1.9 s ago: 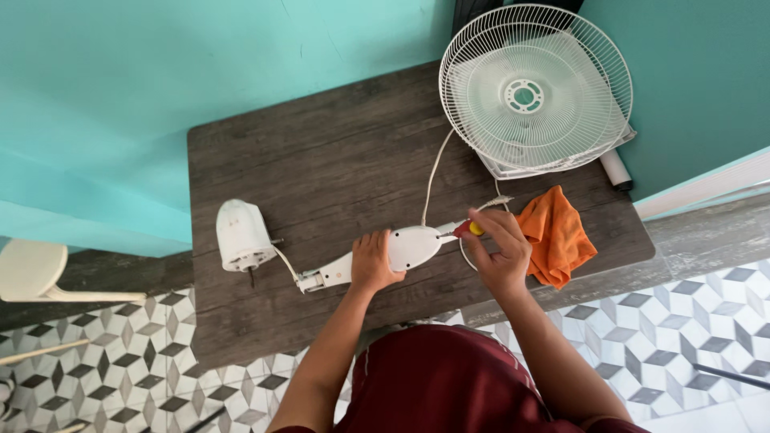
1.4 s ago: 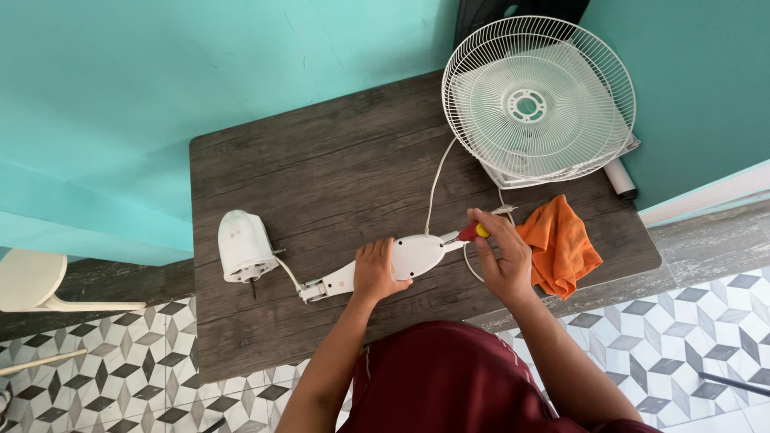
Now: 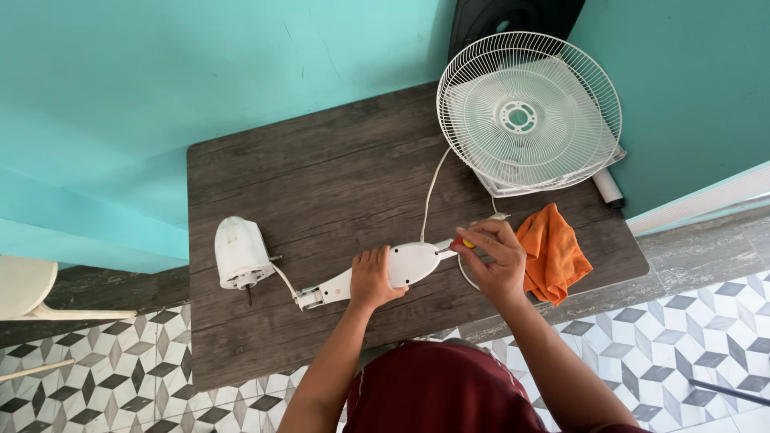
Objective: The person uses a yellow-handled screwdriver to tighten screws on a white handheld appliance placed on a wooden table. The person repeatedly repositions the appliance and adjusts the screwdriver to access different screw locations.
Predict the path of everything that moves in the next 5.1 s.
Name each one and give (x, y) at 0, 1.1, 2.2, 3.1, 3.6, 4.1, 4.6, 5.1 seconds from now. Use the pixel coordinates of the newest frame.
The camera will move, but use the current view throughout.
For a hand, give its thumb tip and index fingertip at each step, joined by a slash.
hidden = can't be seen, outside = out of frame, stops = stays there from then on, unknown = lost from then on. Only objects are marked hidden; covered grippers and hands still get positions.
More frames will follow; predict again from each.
red and yellow screwdriver: (460, 244) (463, 250) (464, 244) (460, 249) (459, 240) (464, 245) (466, 253) (471, 259)
right hand: (454, 248)/(460, 228) (472, 253)/(470, 234) (460, 242)/(467, 224) (453, 248)/(460, 229) (458, 239)/(465, 219) (471, 242)/(470, 223) (473, 253)/(470, 232) (479, 260)/(470, 239)

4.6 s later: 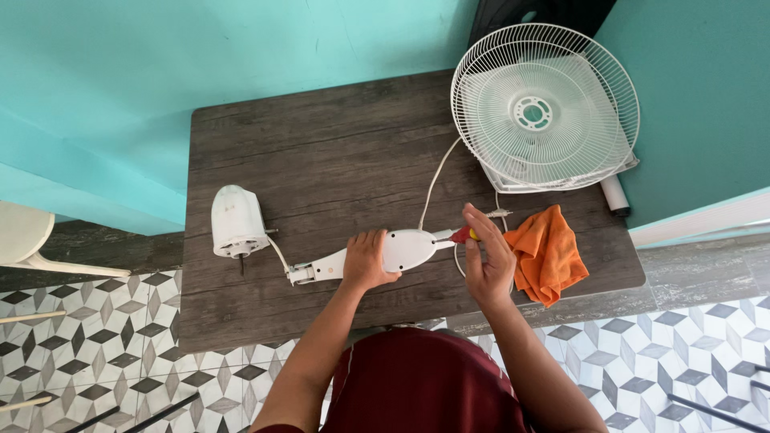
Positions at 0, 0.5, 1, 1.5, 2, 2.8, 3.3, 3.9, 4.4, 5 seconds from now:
red and yellow screwdriver: (462, 236) (467, 242) (460, 237) (455, 243) (457, 240) (452, 241) (440, 234) (417, 240) (393, 240) (381, 234)
right hand: (469, 236)/(469, 214) (475, 243)/(468, 221) (466, 246)/(466, 226) (450, 249)/(459, 233) (451, 243)/(461, 224) (458, 243)/(461, 223) (453, 238)/(463, 219) (425, 242)/(429, 223) (405, 244)/(389, 230) (385, 241)/(378, 230)

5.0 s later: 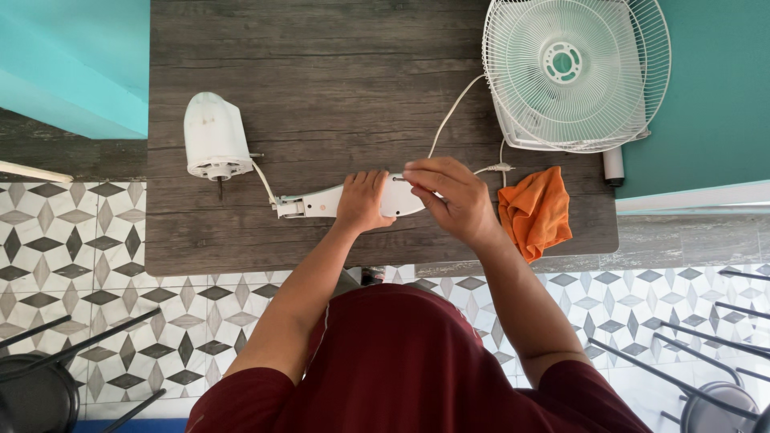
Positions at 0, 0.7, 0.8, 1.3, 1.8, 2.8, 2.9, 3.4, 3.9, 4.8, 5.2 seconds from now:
left hand: (390, 217)/(385, 172) (389, 213)/(382, 167) (388, 213)/(382, 168) (388, 214)/(381, 169) (387, 211)/(384, 171) (388, 214)/(384, 166) (390, 213)/(383, 166) (387, 215)/(383, 168) (388, 214)/(382, 169) (389, 213)/(383, 167) (395, 197)/(386, 160)
right hand: (412, 188)/(409, 174) (412, 188)/(418, 170) (417, 185)/(421, 164) (398, 190)/(406, 173) (399, 183)/(397, 164) (382, 184)/(391, 166) (385, 187)/(394, 169) (392, 198)/(396, 177) (405, 181)/(410, 150) (400, 167)/(404, 143) (402, 178)/(400, 155)

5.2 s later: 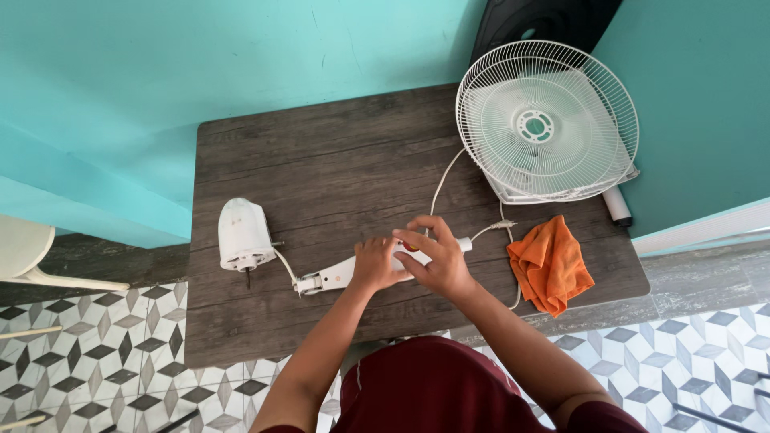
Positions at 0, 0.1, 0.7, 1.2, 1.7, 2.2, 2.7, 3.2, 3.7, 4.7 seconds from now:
left hand: (409, 270)/(397, 238) (412, 251)/(410, 236) (402, 256)/(405, 243) (406, 251)/(405, 249) (408, 250)/(402, 251) (407, 251)/(400, 249) (403, 253)/(405, 248) stops
right hand: (403, 249)/(397, 229) (395, 250)/(394, 228) (398, 244)/(389, 224) (393, 235)/(385, 214) (397, 235)/(390, 211) (389, 237)/(388, 216) (391, 243)/(389, 224) (393, 244)/(391, 219) (390, 245)/(385, 226) (394, 247)/(390, 229)

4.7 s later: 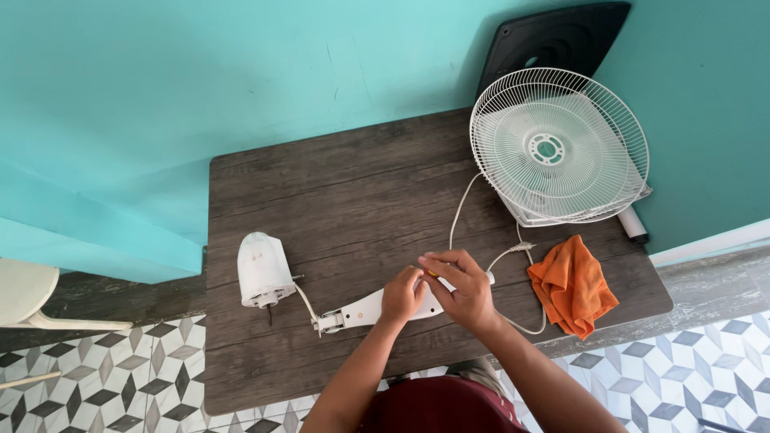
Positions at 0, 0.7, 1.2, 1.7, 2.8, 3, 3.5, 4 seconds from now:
right hand: (426, 277)/(423, 259) (425, 279)/(425, 256) (422, 283)/(418, 261) (425, 285)/(422, 259) (419, 274)/(435, 255) (428, 270)/(435, 241) (415, 290)/(434, 290) (414, 262)/(414, 273)

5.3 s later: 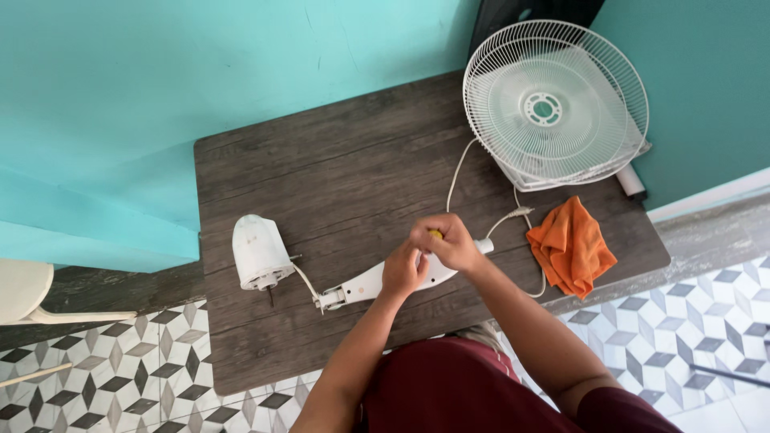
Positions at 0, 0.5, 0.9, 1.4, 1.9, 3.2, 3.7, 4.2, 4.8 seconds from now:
right hand: (413, 233)/(420, 247) (420, 226)/(416, 237) (416, 225)/(417, 227) (407, 241)/(413, 243) (407, 251)/(421, 254) (417, 239)/(423, 238) (418, 261)/(439, 258) (416, 242)/(419, 254) (418, 241)/(421, 244)

